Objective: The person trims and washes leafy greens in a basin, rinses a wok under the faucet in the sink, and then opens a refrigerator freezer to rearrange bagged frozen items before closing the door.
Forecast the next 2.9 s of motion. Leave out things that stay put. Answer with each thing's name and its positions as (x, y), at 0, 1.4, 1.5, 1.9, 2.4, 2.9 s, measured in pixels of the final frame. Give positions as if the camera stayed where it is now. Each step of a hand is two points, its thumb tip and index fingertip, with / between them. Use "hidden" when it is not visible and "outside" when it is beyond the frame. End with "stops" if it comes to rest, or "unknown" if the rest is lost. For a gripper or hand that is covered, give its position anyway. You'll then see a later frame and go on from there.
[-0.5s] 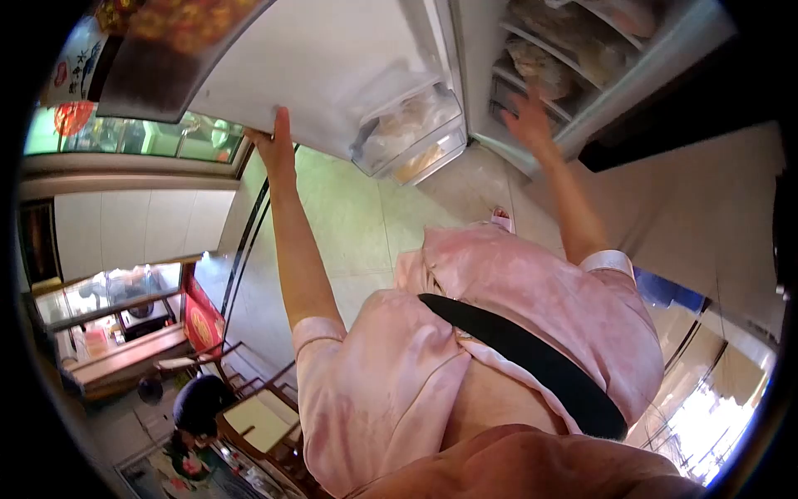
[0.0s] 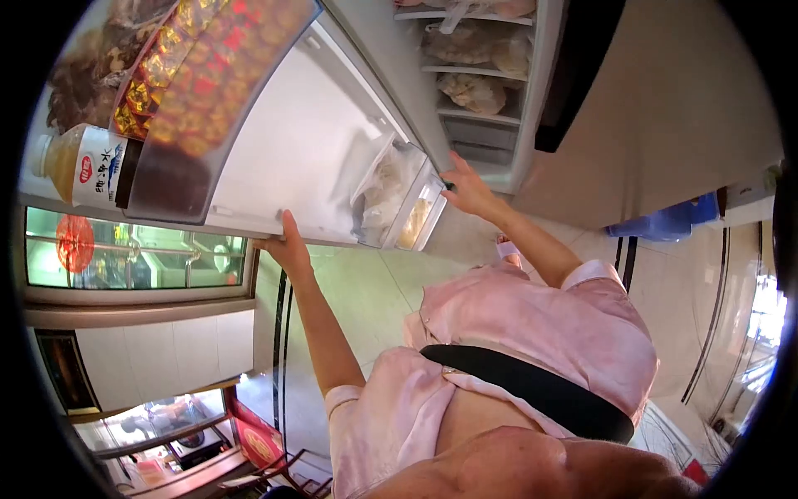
freezer door: (281, 140) (261, 104) (282, 88) (447, 42) (496, 52) (496, 52)
left hand: (286, 210)/(254, 223) (342, 271)/(306, 254) (325, 261)/(283, 254) (434, 234)/(425, 203) (397, 265)/(394, 253) (345, 260)/(345, 254)
right hand: (446, 195)/(443, 175) (441, 191)/(438, 188) (452, 198)/(454, 184) (500, 229)/(504, 226) (484, 174)/(498, 152) (414, 182)/(422, 167)

